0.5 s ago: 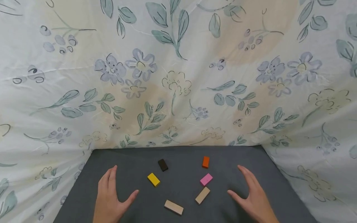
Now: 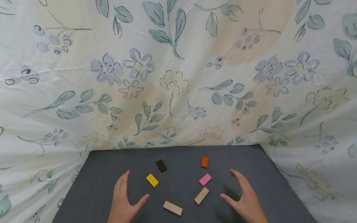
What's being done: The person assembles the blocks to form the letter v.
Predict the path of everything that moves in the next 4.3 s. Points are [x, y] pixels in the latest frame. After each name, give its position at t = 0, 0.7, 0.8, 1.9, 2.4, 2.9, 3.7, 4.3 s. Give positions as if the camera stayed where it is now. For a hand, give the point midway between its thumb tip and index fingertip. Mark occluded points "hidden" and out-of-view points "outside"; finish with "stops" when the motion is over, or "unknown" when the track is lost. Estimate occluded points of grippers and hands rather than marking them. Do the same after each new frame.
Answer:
left hand: [139, 182] [144, 187] [145, 188] [153, 194] [155, 196] [158, 198] [164, 201] [170, 205]
right hand: [226, 182] [223, 185] [223, 185] [219, 187] [217, 188] [217, 189] [210, 192] [207, 195]

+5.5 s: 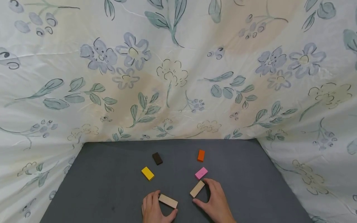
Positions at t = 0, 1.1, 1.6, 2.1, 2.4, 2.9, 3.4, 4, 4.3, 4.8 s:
plain wooden block: [168, 201] [168, 201] [166, 201] [165, 196] [166, 193] [168, 190] stops
plain wooden block: [197, 189] [198, 188] [198, 189] [197, 189] [194, 187] [189, 186] [185, 187] [183, 188] stops
left hand: [170, 202] [169, 202] [168, 201] [168, 197] [168, 194] [170, 192] stops
right hand: [198, 191] [200, 190] [200, 192] [199, 191] [196, 190] [191, 189] [187, 189] [185, 191] stops

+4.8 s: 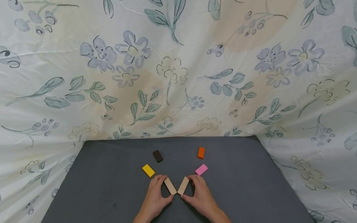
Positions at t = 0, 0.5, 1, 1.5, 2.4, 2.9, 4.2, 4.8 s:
left hand: [172, 188] [172, 187] [172, 187] [173, 184] [183, 201] [183, 204] stops
right hand: [185, 189] [185, 188] [185, 188] [185, 188] [186, 187] [186, 186] [210, 166] [206, 170]

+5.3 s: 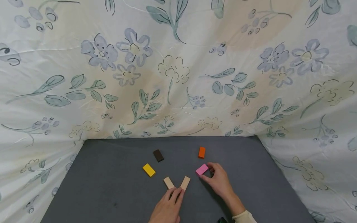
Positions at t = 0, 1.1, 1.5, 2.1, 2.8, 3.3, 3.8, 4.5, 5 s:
pink block: [202, 169] [202, 169] [202, 169] [200, 169] [199, 170] [197, 170] [195, 170] [193, 170] [191, 171]
right hand: [205, 171] [204, 172] [204, 172] [202, 171] [201, 171] [199, 172] [197, 172] [195, 172] [193, 172]

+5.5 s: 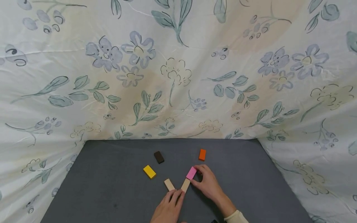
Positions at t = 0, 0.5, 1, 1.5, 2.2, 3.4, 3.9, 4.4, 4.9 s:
right hand: [193, 175] [192, 174] [192, 175] [193, 174] [193, 174] [197, 168] [202, 164] [205, 161] [207, 158]

